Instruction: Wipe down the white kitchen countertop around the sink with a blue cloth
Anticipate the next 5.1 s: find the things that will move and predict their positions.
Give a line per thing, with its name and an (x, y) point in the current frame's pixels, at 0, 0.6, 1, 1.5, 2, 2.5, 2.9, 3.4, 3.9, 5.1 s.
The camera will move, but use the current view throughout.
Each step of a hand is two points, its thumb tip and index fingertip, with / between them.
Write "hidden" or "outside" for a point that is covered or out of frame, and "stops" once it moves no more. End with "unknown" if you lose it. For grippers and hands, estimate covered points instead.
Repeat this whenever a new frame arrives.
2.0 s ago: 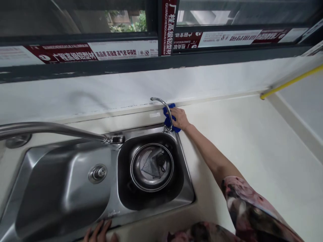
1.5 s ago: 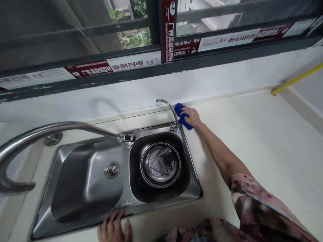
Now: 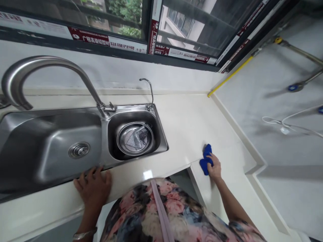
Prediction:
blue cloth: (206, 159) (197, 130) (172, 130) (185, 154) (195, 134) (178, 114) (161, 115) (166, 132) (178, 153) (175, 141)
right hand: (208, 163)/(205, 156) (196, 132)/(198, 128) (173, 134)/(171, 128) (188, 158)/(184, 150) (193, 136)/(195, 132) (177, 116)/(178, 111) (162, 119)/(159, 113) (168, 136)/(164, 130) (181, 157)/(176, 151) (177, 145)/(173, 138)

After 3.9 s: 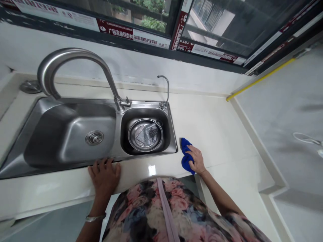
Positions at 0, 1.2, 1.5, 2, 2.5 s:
blue cloth: (187, 156) (185, 143) (183, 128) (213, 134) (229, 166)
left hand: (117, 165)/(113, 160) (117, 164)/(112, 159) (116, 164)/(112, 160) (116, 164)/(112, 159) (132, 156)/(130, 149)
right hand: (190, 161)/(185, 153) (186, 148)/(183, 140) (184, 132)/(182, 125) (213, 137)/(214, 132) (228, 169)/(231, 164)

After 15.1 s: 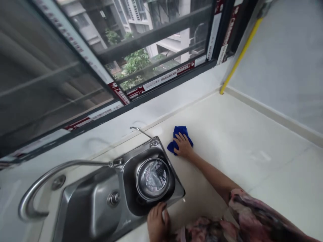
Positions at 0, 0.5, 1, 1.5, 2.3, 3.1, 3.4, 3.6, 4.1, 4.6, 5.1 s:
blue cloth: (180, 139) (190, 178) (174, 212) (163, 227) (167, 229) (170, 200) (165, 206) (169, 206) (186, 193) (230, 148) (214, 171)
left hand: (164, 212)/(166, 204) (166, 210)/(168, 204) (162, 213)/(173, 203) (155, 219)/(157, 213) (157, 224)/(159, 217) (112, 222)/(121, 216) (106, 211)/(110, 215) (107, 205)/(107, 213) (122, 180)/(121, 186) (161, 157)/(158, 159) (175, 196)/(178, 189)
right hand: (174, 149)/(173, 139) (194, 168)/(189, 169) (179, 200)/(172, 202) (165, 222)/(166, 206) (173, 222)/(174, 208) (221, 176)/(217, 170) (221, 171)/(215, 165) (228, 168)/(226, 165) (263, 176)/(270, 180) (301, 153)/(289, 151) (268, 200)/(259, 192)

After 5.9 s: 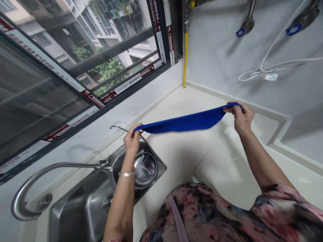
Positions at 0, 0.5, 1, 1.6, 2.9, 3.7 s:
blue cloth: (188, 122) (193, 142) (193, 142) (179, 145) (176, 145) (175, 144)
left hand: (139, 129)/(141, 125) (156, 166)/(158, 162) (141, 192)/(145, 186) (134, 218)/(138, 212) (148, 184)/(151, 179) (160, 157)/(159, 153)
right hand: (233, 104)/(230, 104) (233, 147)/(230, 146) (221, 134)/(229, 134) (189, 123)/(193, 121) (193, 155)/(196, 157) (191, 156)/(195, 156)

